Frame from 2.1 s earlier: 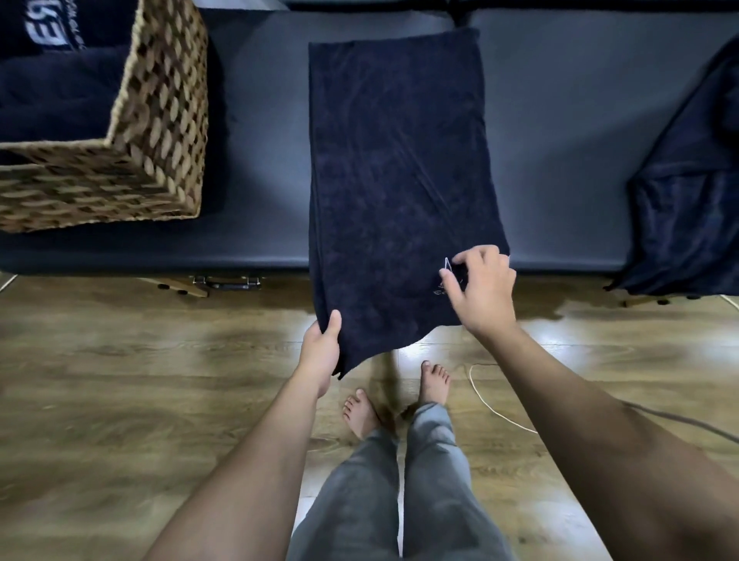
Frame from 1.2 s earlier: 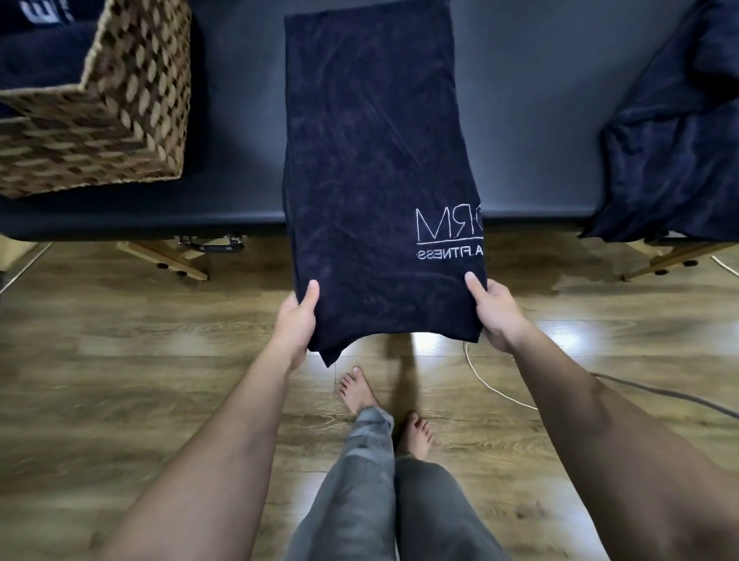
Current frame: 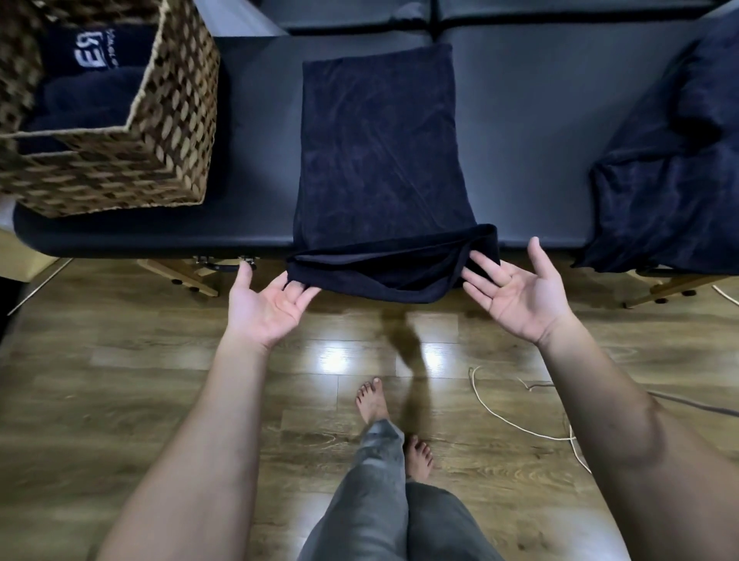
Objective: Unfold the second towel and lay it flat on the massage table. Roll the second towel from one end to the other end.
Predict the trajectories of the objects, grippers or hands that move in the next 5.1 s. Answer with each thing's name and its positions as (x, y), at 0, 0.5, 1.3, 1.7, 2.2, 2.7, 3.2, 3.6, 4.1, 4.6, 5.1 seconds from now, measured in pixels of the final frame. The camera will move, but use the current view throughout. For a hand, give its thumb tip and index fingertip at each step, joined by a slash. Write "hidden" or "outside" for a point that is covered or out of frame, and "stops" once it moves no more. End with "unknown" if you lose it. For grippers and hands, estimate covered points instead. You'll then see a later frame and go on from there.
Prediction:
navy towel with white logo: (383, 179) (382, 165) (381, 167) (380, 168) (382, 168) (381, 168) (380, 166) (380, 160) (378, 156) (378, 155) (378, 149)
left hand: (248, 256)/(299, 265) (319, 248)/(292, 229) (343, 297)/(345, 227) (319, 275)/(338, 227) (321, 278)/(337, 227) (321, 297)/(336, 230) (327, 294)/(336, 232) (314, 261)/(319, 238) (316, 202)/(296, 230) (388, 232)/(373, 206) (387, 198)/(365, 214)
right hand: (529, 237)/(478, 256) (463, 238)/(457, 234) (450, 299)/(440, 236) (474, 268)/(447, 230) (460, 271)/(455, 231) (458, 263)/(457, 235) (458, 236)/(459, 220) (464, 230)/(461, 221) (466, 196)/(484, 231) (460, 200)/(467, 227) (406, 210)/(423, 198)

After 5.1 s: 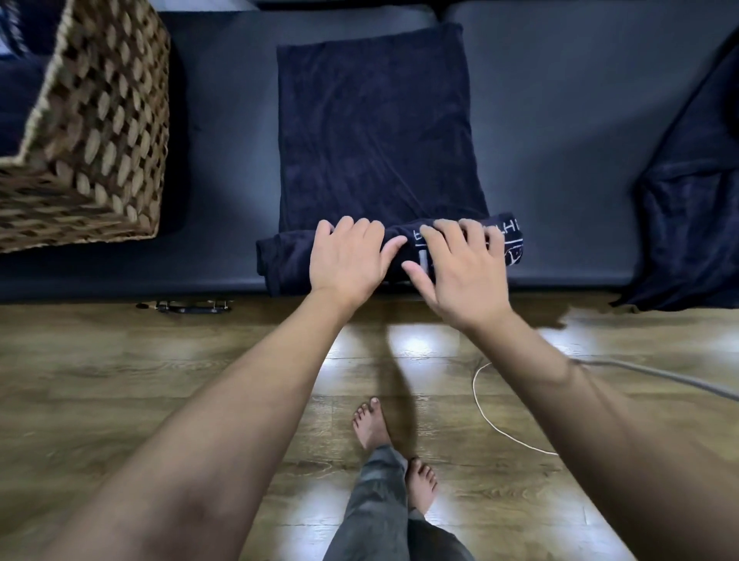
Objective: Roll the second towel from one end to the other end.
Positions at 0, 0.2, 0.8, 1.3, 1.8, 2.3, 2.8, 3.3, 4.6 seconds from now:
navy towel with white logo: (381, 171) (380, 168) (377, 158) (377, 151) (376, 140) (376, 140) (377, 135) (377, 124) (377, 97)
left hand: (393, 234)/(364, 251) (388, 225)/(365, 250) (386, 227)/(358, 222) (373, 187)/(354, 202) (376, 169)/(356, 193) (377, 187)/(358, 189) (376, 159)/(360, 184) (380, 163)/(367, 158) (371, 96)/(364, 128)
right hand: (419, 251)/(438, 232) (415, 245)/(442, 236) (416, 200)/(441, 219) (402, 184)/(426, 200) (411, 173)/(426, 178) (408, 164)/(424, 182) (408, 172)/(418, 166) (401, 128)/(417, 155) (398, 110)/(405, 120)

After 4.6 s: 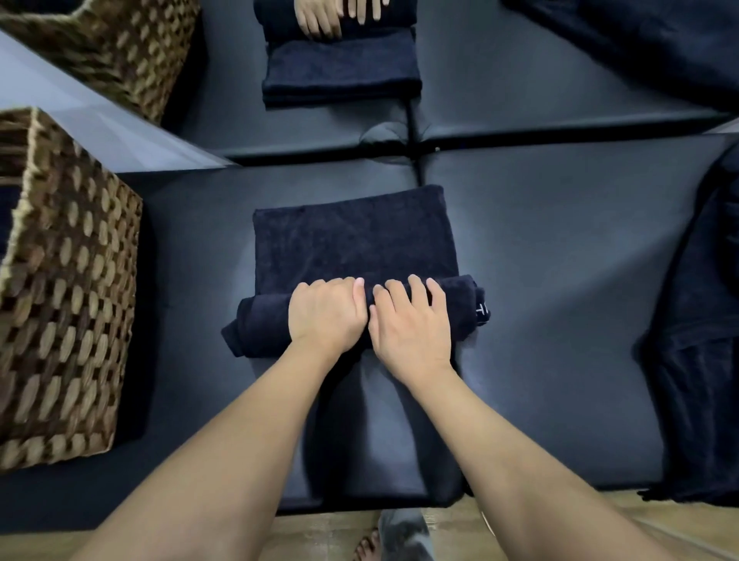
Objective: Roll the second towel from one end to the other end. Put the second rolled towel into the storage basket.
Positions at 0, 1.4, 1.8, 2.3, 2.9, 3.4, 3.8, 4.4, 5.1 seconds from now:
navy towel with white logo: (358, 278) (353, 251) (350, 240) (349, 231) (342, 213) (340, 203) (338, 192) (335, 242) (118, 184)
left hand: (351, 278)/(346, 307) (342, 247)/(338, 267) (330, 220)/(333, 248) (334, 203)/(330, 227) (326, 190)/(332, 214) (322, 168)/(325, 198) (327, 177)/(328, 175) (309, 225)/(312, 259) (17, 71)/(100, 150)
right hand: (381, 296)/(389, 297) (365, 234)/(376, 251) (368, 228)/(374, 240) (361, 226)/(364, 229) (345, 189)/(353, 200) (352, 183)/(365, 196) (333, 155)/(350, 176) (337, 195)/(365, 232) (62, 110)/(104, 185)

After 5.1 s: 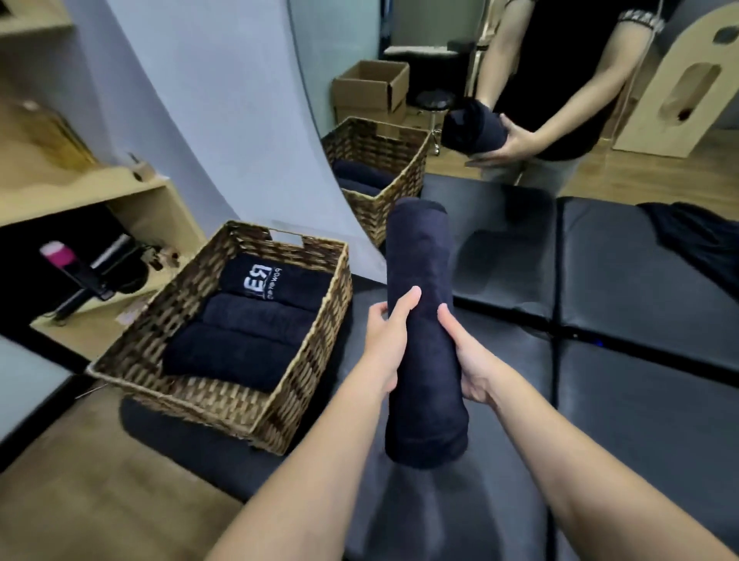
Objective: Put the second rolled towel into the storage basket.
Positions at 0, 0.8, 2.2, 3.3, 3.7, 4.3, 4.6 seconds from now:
navy towel with white logo: (423, 333) (91, 353) (157, 331) (197, 388) (202, 398) stops
left hand: (424, 290)/(408, 306) (86, 230)/(129, 242) (162, 340)/(179, 311) (195, 390)/(217, 371) (201, 400)/(220, 381) (157, 395)/(194, 373) (180, 394)/(191, 374)
right hand: (432, 308)/(404, 323) (112, 317)/(151, 301) (163, 353)/(195, 328) (197, 405)/(229, 377) (211, 413)/(232, 379) (248, 421)/(271, 399) (245, 409)/(271, 396)

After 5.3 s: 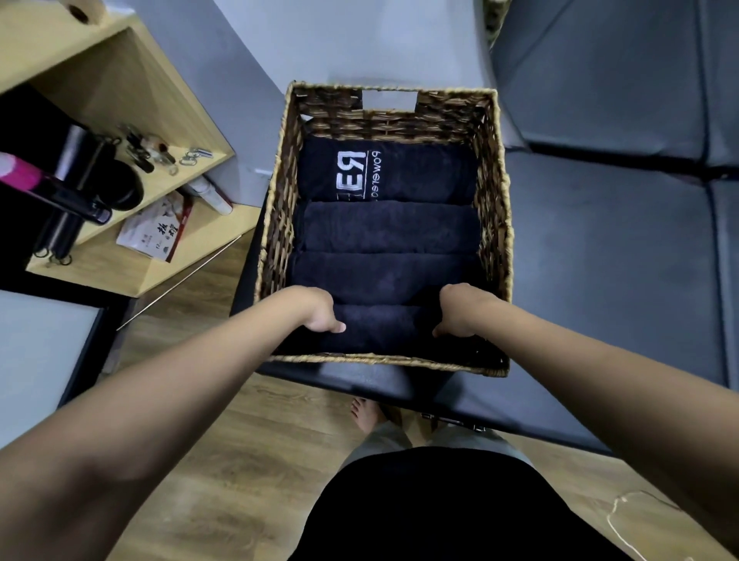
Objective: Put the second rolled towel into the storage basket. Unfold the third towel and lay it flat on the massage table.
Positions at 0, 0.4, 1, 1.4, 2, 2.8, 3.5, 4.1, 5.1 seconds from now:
left hand: (348, 319)/(314, 309) (379, 237)/(356, 221) (461, 103)/(465, 25) (604, 164)/(613, 84) outside outside outside outside outside
right hand: (433, 334)/(448, 318) (418, 247)/(436, 240) (502, 131)/(539, 88) (632, 190)/(679, 153) outside outside outside outside outside

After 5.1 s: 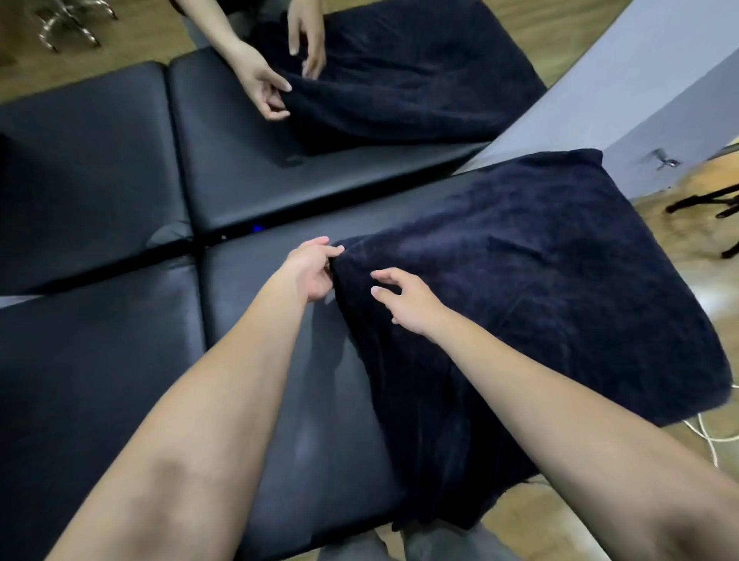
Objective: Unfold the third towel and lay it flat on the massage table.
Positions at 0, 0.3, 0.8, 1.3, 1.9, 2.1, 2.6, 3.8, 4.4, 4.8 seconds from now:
plain navy towel: (525, 307) (497, 308) (493, 311) (499, 314) (486, 314) (486, 317) stops
left hand: (342, 256)/(331, 239) (313, 230)/(301, 204) (328, 271)/(311, 268) (370, 314)/(356, 323) (335, 362)/(335, 373) (369, 423)/(366, 424) (358, 471)/(350, 487) (409, 513)/(402, 475) (522, 457)/(498, 428) (617, 447)/(598, 407)
right hand: (375, 289)/(370, 275) (349, 269)/(346, 255) (365, 282)/(365, 279) (389, 299)/(386, 300) (391, 365)/(391, 366) (389, 399)/(389, 397) (419, 473)/(418, 478) (507, 514)/(517, 482) (579, 448)/(574, 422) (683, 419)/(680, 402)

